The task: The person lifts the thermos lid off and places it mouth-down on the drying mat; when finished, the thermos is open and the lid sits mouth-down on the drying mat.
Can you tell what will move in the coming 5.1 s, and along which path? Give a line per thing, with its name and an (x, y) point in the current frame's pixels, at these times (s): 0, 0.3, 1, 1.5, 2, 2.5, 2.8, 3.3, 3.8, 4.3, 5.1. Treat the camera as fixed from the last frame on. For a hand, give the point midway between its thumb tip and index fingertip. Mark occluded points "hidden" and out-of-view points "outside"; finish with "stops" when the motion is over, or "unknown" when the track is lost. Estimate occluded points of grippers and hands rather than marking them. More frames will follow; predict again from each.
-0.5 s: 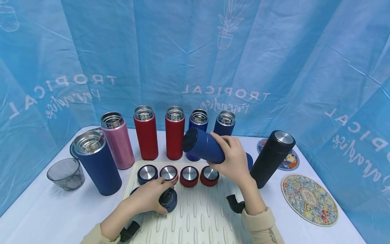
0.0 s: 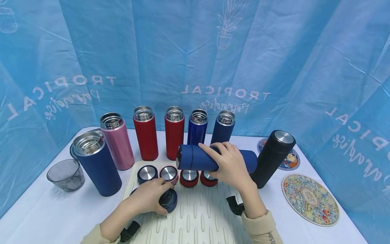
navy blue thermos lid: (185, 157) (184, 159) (181, 164) (177, 164) (176, 165) (180, 160) stops
left hand: (167, 200) (168, 186) (179, 164) (175, 162) (174, 156) (177, 161) (176, 158) (175, 154) (178, 161) (176, 155) (177, 160)
right hand: (200, 158) (198, 160) (196, 164) (193, 164) (192, 164) (195, 161) stops

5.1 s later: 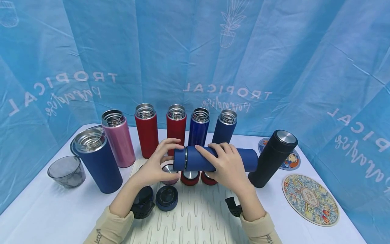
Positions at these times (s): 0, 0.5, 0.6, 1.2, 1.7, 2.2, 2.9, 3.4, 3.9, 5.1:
navy blue thermos body: (221, 159) (221, 159) (221, 159) (219, 159) (220, 149) (241, 143) (246, 140) (247, 139) (250, 140) (251, 140)
navy blue thermos lid: (180, 159) (179, 158) (178, 158) (175, 159) (170, 155) (171, 157) (172, 158) (173, 159) (189, 181) (191, 199)
left hand: (178, 159) (176, 154) (176, 153) (172, 150) (168, 148) (169, 149) (170, 150) (172, 152) (190, 181) (191, 200)
right hand: (196, 159) (196, 159) (196, 159) (195, 159) (208, 146) (233, 135) (241, 134) (246, 132) (250, 132) (279, 128)

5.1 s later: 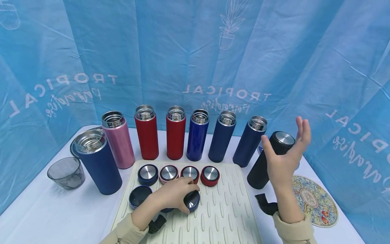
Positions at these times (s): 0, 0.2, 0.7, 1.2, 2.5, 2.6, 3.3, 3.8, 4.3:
black thermos body: (262, 169) (262, 169) (262, 169) (268, 166) (248, 166) (243, 164) (223, 165) stops
black thermos lid with steel top: (283, 142) (283, 142) (283, 142) (283, 142) (237, 143) (227, 145) (186, 162) stops
left hand: (190, 201) (190, 201) (191, 201) (192, 201) (185, 172) (185, 169) (182, 160) (181, 166) (180, 164)
right hand: (278, 129) (293, 130) (280, 146) (265, 158) (237, 158) (231, 159) (204, 164) stops

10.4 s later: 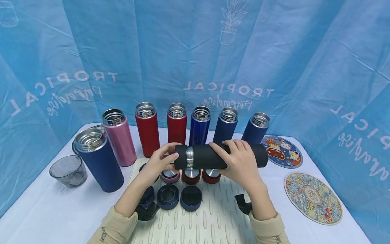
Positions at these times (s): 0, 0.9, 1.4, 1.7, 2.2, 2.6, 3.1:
black thermos body: (229, 157) (265, 148) (277, 158) (276, 160) (276, 161) (276, 161) hidden
black thermos lid with steel top: (180, 157) (180, 157) (181, 157) (181, 158) (195, 166) (219, 192) hidden
left hand: (177, 149) (176, 150) (177, 150) (177, 150) (193, 162) (219, 192) unknown
right hand: (209, 156) (258, 145) (274, 151) stops

